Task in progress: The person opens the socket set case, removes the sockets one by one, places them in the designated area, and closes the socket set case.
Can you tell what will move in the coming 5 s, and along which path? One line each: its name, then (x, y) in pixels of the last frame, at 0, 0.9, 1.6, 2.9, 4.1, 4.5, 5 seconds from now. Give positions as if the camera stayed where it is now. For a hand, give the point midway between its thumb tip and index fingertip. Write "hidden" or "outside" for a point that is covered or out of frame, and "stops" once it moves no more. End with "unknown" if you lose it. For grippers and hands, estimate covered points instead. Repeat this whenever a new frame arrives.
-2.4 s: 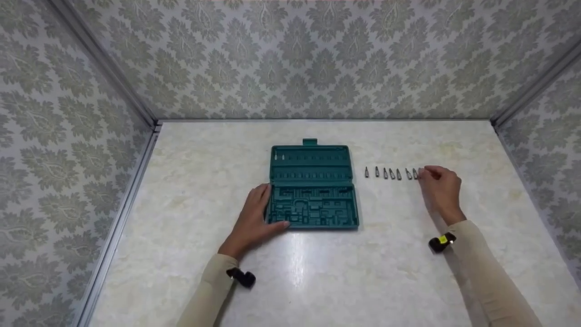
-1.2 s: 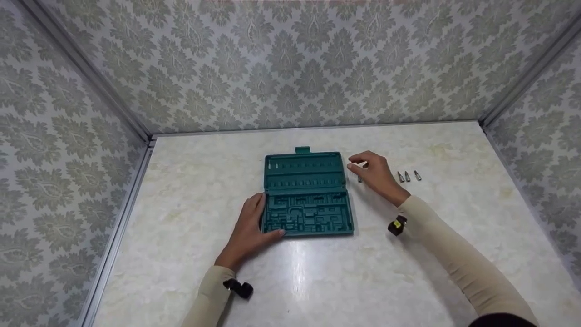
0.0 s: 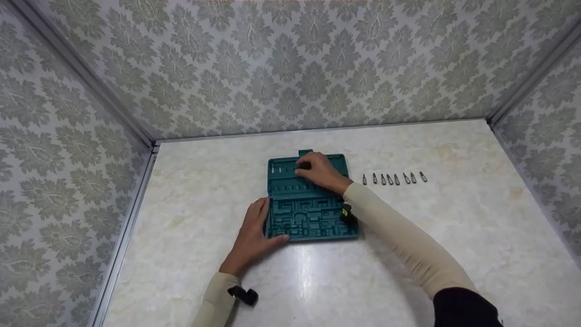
small metal bit socket: (281, 170) (280, 170) hidden (322, 160) (408, 164) (428, 167) (432, 176)
right hand: (290, 167) (275, 166) (275, 166) (316, 160) (400, 165) (420, 167) (425, 174)

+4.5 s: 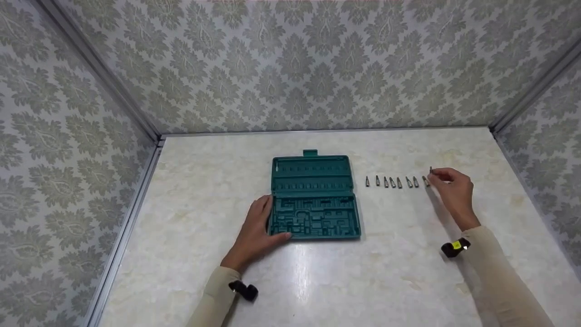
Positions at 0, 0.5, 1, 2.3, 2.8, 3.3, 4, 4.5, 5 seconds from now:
right hand: (423, 172) (428, 179) (425, 179) (403, 174) (378, 171) (352, 164) (312, 164) (291, 163) (280, 163)

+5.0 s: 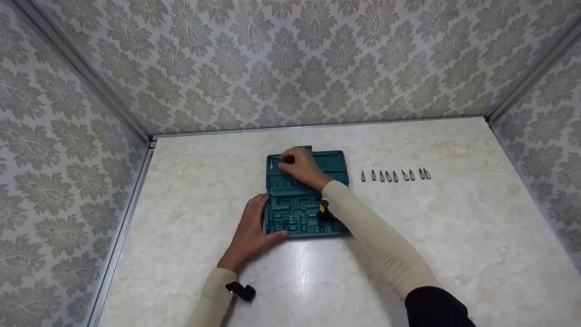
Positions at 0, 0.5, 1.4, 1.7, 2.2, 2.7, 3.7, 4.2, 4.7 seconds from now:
small metal bit socket: (271, 165) (271, 165) (272, 164) (271, 161) (287, 157) (322, 158) (406, 159) (428, 165) (433, 171)
right hand: (274, 161) (269, 165) (267, 163) (266, 161) (281, 158) (317, 158) (400, 159) (420, 165) (427, 171)

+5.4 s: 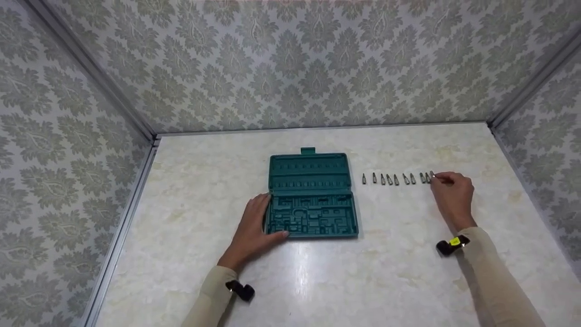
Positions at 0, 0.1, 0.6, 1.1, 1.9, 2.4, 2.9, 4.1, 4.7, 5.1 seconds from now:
right hand: (427, 175) (427, 175) (426, 174) (427, 171) (373, 179) (355, 172) (345, 166) (335, 147) (338, 146) (341, 150)

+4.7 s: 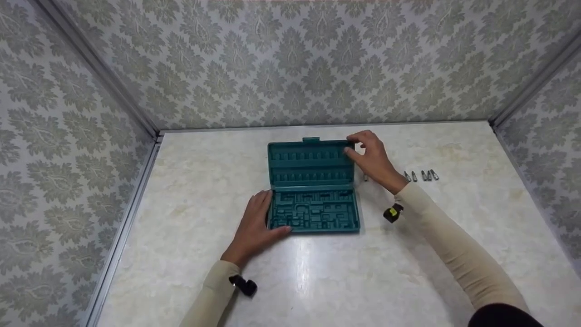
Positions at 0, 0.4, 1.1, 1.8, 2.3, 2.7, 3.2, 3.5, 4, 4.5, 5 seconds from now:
green plastic socket set case: (314, 193) (313, 194) (313, 198) (313, 205) (313, 205) (313, 206) (314, 206) (314, 205) (315, 204) stops
left hand: (277, 205) (277, 205) (277, 206) (277, 206) (273, 204) (265, 197) (266, 196) (267, 199) (270, 202) stops
right hand: (340, 143) (343, 147) (349, 164) (351, 181) (351, 187) (351, 192) (350, 200) (350, 201) (350, 204) stops

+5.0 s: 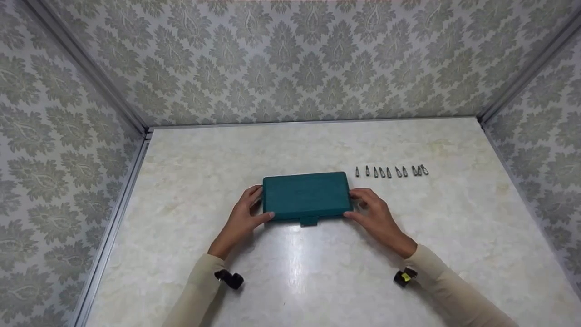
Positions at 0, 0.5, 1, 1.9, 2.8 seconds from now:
right hand: (340, 202) (340, 202) (341, 203) (315, 209) (305, 212)

